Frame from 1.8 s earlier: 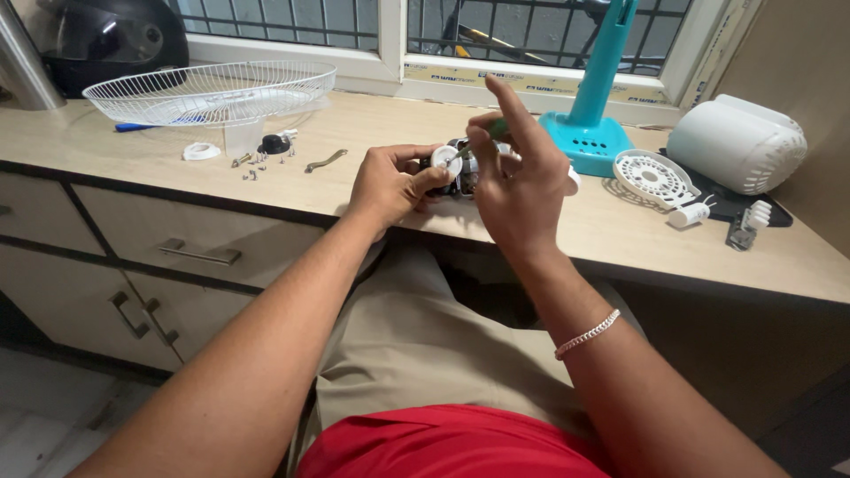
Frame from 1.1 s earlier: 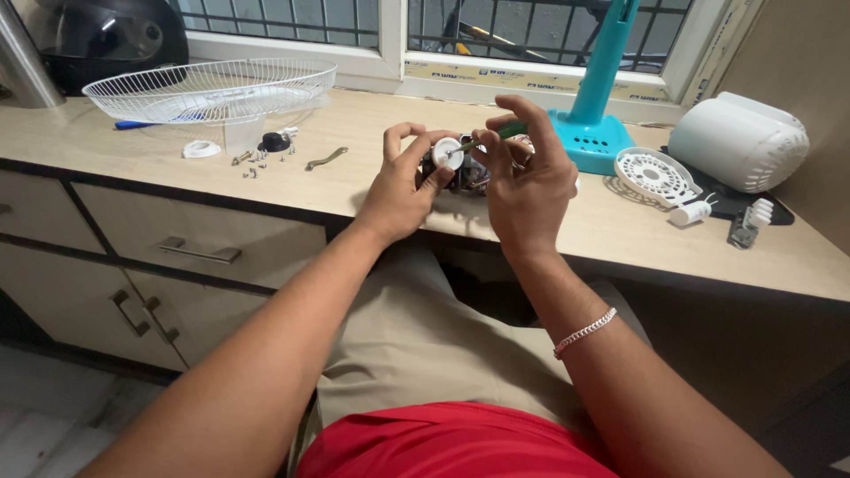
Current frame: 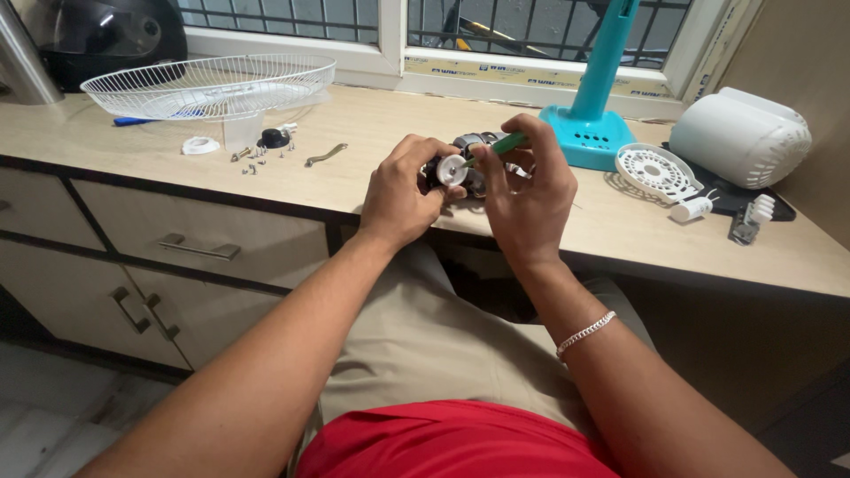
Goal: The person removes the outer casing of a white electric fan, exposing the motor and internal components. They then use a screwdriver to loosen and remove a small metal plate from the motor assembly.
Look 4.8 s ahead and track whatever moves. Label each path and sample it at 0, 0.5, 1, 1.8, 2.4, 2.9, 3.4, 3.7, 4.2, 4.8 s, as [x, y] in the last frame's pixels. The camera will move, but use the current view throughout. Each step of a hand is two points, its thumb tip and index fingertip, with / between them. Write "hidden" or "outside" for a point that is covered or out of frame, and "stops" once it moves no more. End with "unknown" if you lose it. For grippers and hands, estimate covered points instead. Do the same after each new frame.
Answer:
right hand: [479, 146]/[506, 129] [485, 155]/[496, 136] [484, 148]/[501, 135] [485, 151]/[505, 128] [491, 147]/[512, 109] [494, 150]/[517, 118] [498, 148]/[514, 122] [499, 150]/[521, 118] [498, 151]/[522, 108] [497, 147]/[512, 115]

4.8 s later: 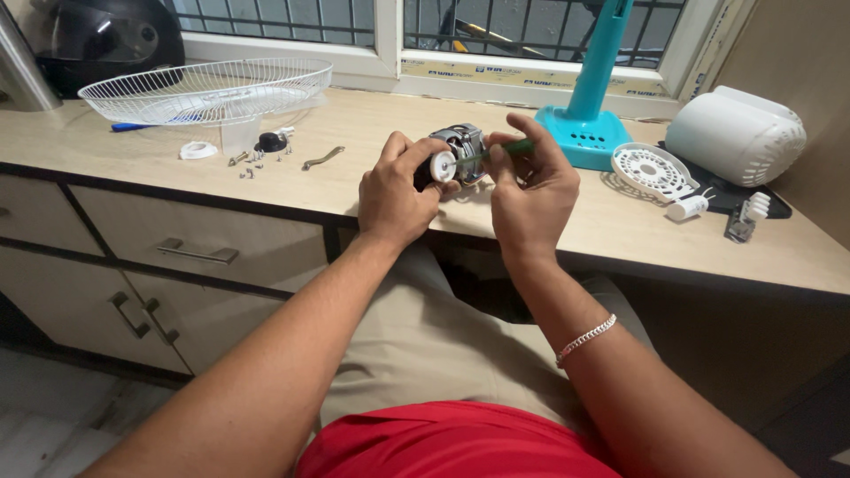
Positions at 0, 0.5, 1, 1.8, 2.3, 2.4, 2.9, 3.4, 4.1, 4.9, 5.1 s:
right hand: [492, 148]/[507, 116] [496, 145]/[516, 109] [494, 147]/[511, 116] [502, 149]/[517, 127] [509, 153]/[555, 117] [510, 147]/[539, 117] [507, 150]/[528, 121] [500, 149]/[521, 115] [509, 146]/[534, 121] [507, 147]/[526, 121] [511, 149]/[533, 117]

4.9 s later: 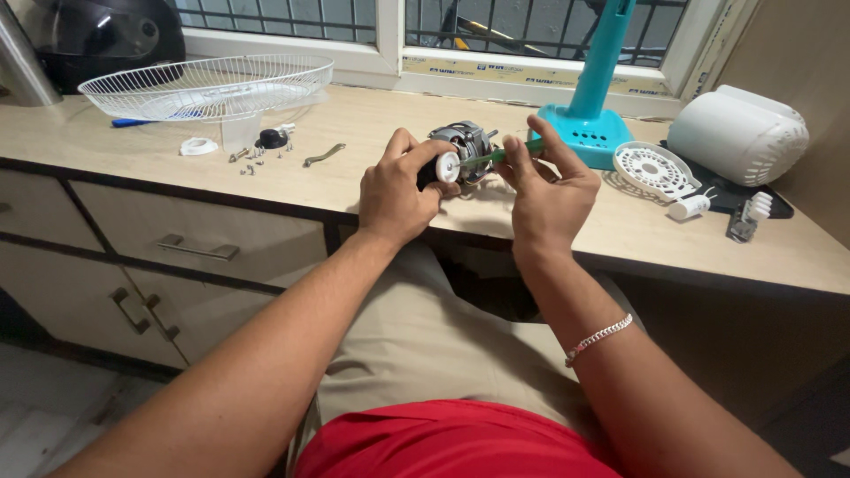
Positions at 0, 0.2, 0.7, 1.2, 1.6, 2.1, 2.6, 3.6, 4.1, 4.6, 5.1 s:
metal fan motor assembly with white gear and bracket: [461, 153] [461, 151] [461, 152] [461, 151] [460, 151] [461, 152] [464, 154] [461, 147] [462, 146] [455, 138] [446, 136]
green screwdriver: [505, 154] [505, 152] [505, 149] [506, 154] [505, 155] [504, 154] [533, 165] [496, 172] [485, 176] [465, 164] [470, 158]
left hand: [459, 190]/[450, 150] [459, 189]/[450, 150] [457, 190]/[450, 150] [458, 189]/[450, 150] [458, 190]/[450, 150] [458, 190]/[451, 152] [460, 194]/[451, 136] [456, 186]/[436, 147] [444, 182]/[432, 153] [434, 174]/[425, 120] [429, 164]/[420, 128]
right hand: [510, 144]/[529, 117] [514, 146]/[536, 113] [513, 147]/[530, 106] [514, 146]/[527, 116] [513, 147]/[527, 116] [507, 151]/[523, 119] [528, 140]/[523, 136] [452, 183]/[468, 166] [448, 191]/[457, 165] [445, 198]/[439, 146] [442, 172]/[447, 165]

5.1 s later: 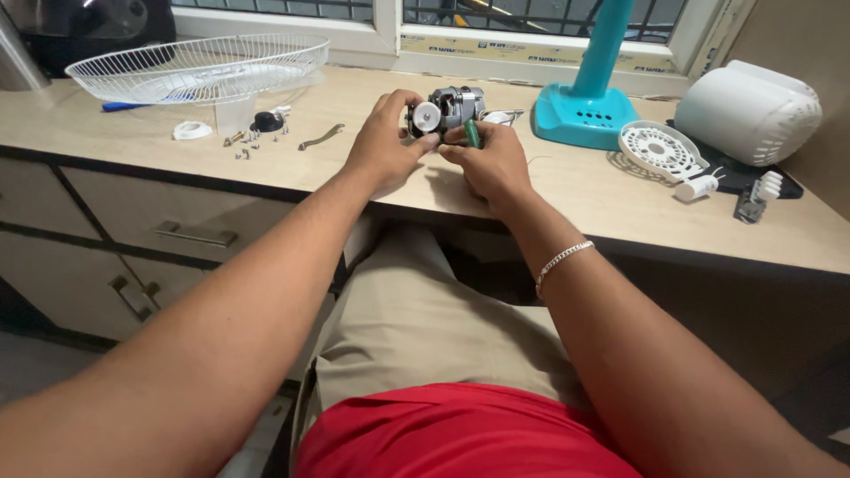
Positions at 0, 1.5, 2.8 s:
green screwdriver: [473, 135] [584, 132] [519, 124]
left hand: [431, 142]/[422, 105] [420, 136]/[401, 110] [431, 152]/[408, 111]
right hand: [444, 150]/[449, 143] [572, 112]/[560, 126] [473, 141]/[505, 127]

